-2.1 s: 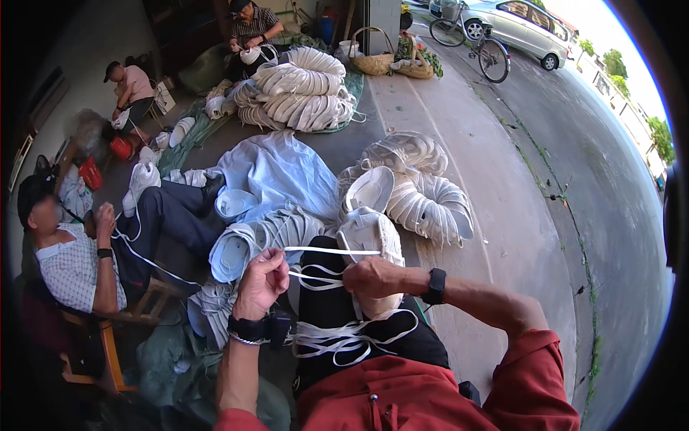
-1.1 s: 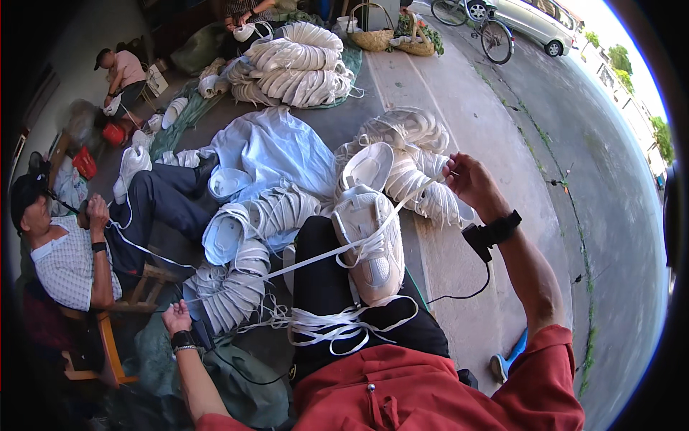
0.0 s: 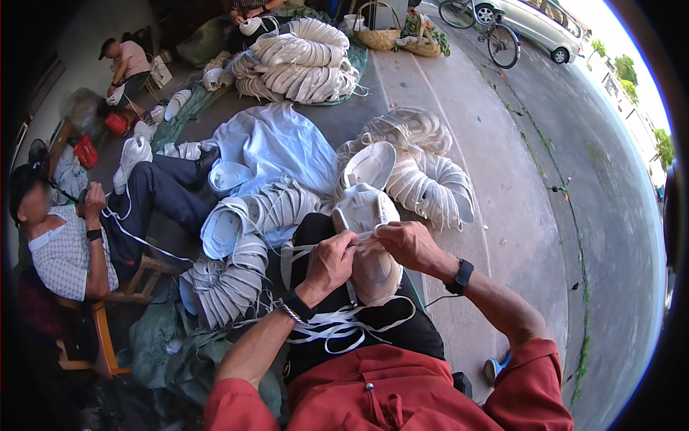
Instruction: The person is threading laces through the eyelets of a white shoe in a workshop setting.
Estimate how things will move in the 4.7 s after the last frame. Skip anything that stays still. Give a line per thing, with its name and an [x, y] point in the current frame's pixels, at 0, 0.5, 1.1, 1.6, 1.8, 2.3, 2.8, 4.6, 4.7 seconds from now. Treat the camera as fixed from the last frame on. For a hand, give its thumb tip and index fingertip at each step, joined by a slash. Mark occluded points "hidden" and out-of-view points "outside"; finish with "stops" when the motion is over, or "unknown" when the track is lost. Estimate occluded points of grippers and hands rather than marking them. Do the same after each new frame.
left hand: [355, 246]/[357, 239] [360, 244]/[361, 240] [356, 242]/[354, 237] [353, 245]/[355, 241] [352, 246]/[355, 242] [349, 248]/[346, 243] [344, 248]/[340, 246] [240, 247]/[241, 245] [258, 243]/[258, 242]
right hand: [383, 239]/[384, 238] [382, 243]/[382, 240] [382, 240]/[386, 236] [379, 239]/[386, 235] [379, 239]/[386, 235] [384, 231]/[389, 228] [386, 233]/[381, 227] [589, 180]/[588, 176] [591, 184]/[589, 180]

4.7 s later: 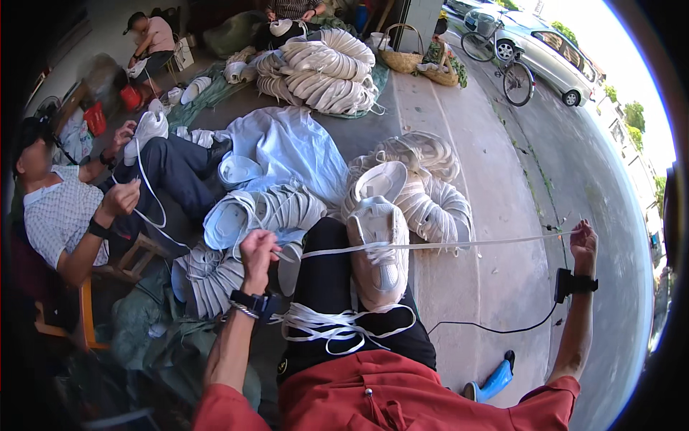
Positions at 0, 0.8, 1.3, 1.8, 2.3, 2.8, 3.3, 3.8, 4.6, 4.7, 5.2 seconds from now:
white shoelace: [378, 249] [376, 251] [381, 250] [381, 251] [379, 250] [361, 261] [382, 235] [382, 252] [393, 251] [393, 253] [371, 260]
left hand: [268, 238]/[269, 237] [353, 246]/[348, 249] [360, 241]/[354, 243] unknown
right hand: [585, 222]/[584, 219] [535, 283]/[536, 282] [414, 240]/[409, 242] [403, 238]/[403, 233] [401, 229]/[402, 223] [360, 243]/[357, 239] [412, 216]/[415, 213] [402, 239]/[391, 227] [403, 242]/[398, 234] [404, 241]/[399, 232] [370, 246]/[369, 242]

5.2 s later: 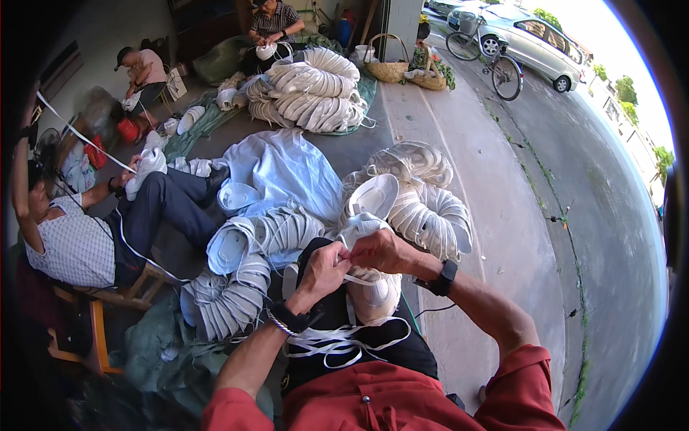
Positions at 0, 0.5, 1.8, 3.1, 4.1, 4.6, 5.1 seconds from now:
white shoelace: [361, 276] [372, 263] [372, 268] [363, 262] [357, 270] stops
left hand: [349, 261]/[346, 260] [357, 251]/[353, 251] [359, 255]/[355, 249] [365, 293]/[362, 298] [353, 252]/[351, 250] [353, 256]/[351, 255] [350, 251]/[348, 247]
right hand: [358, 262]/[357, 259] [382, 245]/[384, 243] [378, 248]/[372, 241] [296, 305]/[292, 297] [371, 277]/[360, 264] [368, 277]/[359, 265] [361, 274]/[359, 263]

